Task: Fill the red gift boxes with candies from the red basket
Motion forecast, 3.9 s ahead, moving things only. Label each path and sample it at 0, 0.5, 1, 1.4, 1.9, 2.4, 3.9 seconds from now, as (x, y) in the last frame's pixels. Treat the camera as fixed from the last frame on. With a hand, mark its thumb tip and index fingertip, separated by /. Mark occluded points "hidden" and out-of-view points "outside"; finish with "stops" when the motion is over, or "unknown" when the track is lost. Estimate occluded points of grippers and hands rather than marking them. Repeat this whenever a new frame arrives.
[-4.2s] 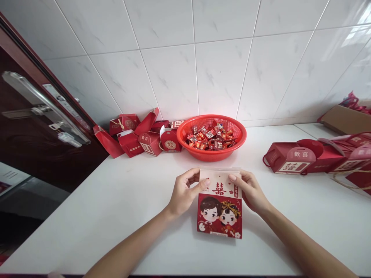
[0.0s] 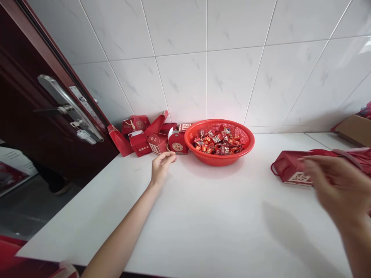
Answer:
red gift box with gold emblem and rope handles: (177, 142) (177, 142) (178, 144) (189, 161) (222, 186) (226, 186) (214, 195)
left hand: (176, 156)/(174, 155) (160, 136)/(161, 134) (172, 142)/(178, 141) (171, 154)/(175, 156) (215, 201)/(225, 206) (225, 205)/(228, 209) (200, 203)/(198, 170)
right hand: (313, 166)/(313, 167) (231, 195)/(227, 199) (231, 197)/(226, 201) (232, 189)/(228, 189) (225, 194)/(217, 193) (233, 190)/(239, 189) (234, 202)/(234, 198)

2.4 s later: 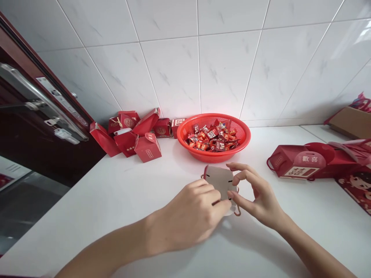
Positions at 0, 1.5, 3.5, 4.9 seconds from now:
red gift box with gold emblem and rope handles: (221, 189) (208, 198) (216, 182) (216, 181)
left hand: (221, 207)/(223, 212) (194, 204)/(192, 169) unknown
right hand: (228, 190)/(235, 189) (230, 203)/(230, 198) (228, 172)/(231, 181) (244, 126)/(241, 128)

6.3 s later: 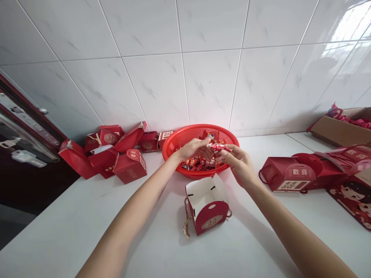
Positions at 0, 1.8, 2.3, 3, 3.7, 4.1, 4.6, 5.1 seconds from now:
right hand: (222, 149)/(223, 148) (228, 145)/(225, 144) (227, 145)/(226, 145) (222, 150)/(221, 142) (214, 151)/(213, 145) (208, 152)/(210, 146) (216, 144)/(218, 143) (215, 145)/(218, 144)

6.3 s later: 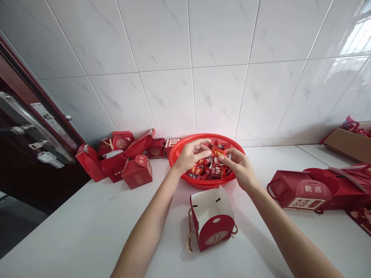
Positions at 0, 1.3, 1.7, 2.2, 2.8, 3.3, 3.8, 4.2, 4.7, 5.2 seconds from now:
bunch of red, white and orange wrapped candies: (221, 154) (221, 155) (222, 154) (226, 155) (253, 195) (250, 206) (234, 198) (239, 189) (237, 200) (231, 214)
long dark red wrapped candy: hidden hidden hidden hidden (235, 196) (232, 211) (214, 196) (210, 216) hidden hidden
small red wrapped candy: hidden hidden (197, 154) (196, 154) (211, 202) hidden hidden hidden hidden hidden
left hand: (210, 153)/(211, 143) (200, 149)/(198, 147) (205, 159)/(198, 147) (204, 154)/(202, 155) (211, 212)/(215, 205) (205, 244)/(220, 236) (218, 210)/(223, 187) (203, 219)/(214, 219) (206, 221)/(213, 229) (219, 225)/(222, 189)
right hand: (218, 156)/(222, 156) (221, 155)/(223, 155) (222, 154)/(224, 154) (228, 157)/(228, 156) (262, 196)/(253, 188) (256, 212)/(245, 202) (235, 200)/(230, 200) (239, 189)/(235, 192) (236, 201)/(229, 201) (228, 220)/(224, 220)

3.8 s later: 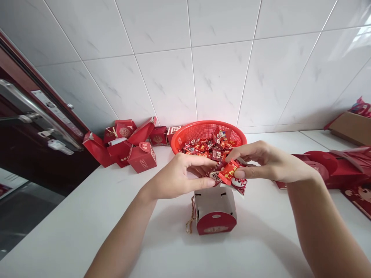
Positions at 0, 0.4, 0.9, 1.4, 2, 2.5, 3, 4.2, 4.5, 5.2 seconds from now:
red gift box with gold emblem and rope handles: (214, 211) (214, 211) (214, 211) (214, 211) (213, 213) (209, 217) (208, 215) (208, 214) (215, 225) (213, 210)
bunch of red, white and orange wrapped candies: (232, 174) (237, 166) (234, 175) (228, 187) (218, 193) (221, 195) (222, 182) hidden hidden (212, 206)
long dark red wrapped candy: (213, 171) (209, 191) hidden hidden (196, 218) stops
left hand: (216, 185)/(222, 166) (203, 194)/(213, 194) (206, 197)/(213, 203) (217, 197)/(221, 167) (199, 193)/(197, 199) (183, 216)/(199, 205) (184, 211)/(206, 200) (193, 211)/(208, 201) (192, 217)/(205, 215) (191, 201)/(203, 193)
right hand: (233, 175)/(228, 176) (236, 165)/(233, 169) (233, 175)/(227, 177) (226, 192)/(222, 193) (213, 192)/(228, 202) (218, 191)/(224, 200) (229, 184)/(214, 177) (220, 217)/(211, 237) (216, 214)/(215, 222) (226, 204)/(210, 208)

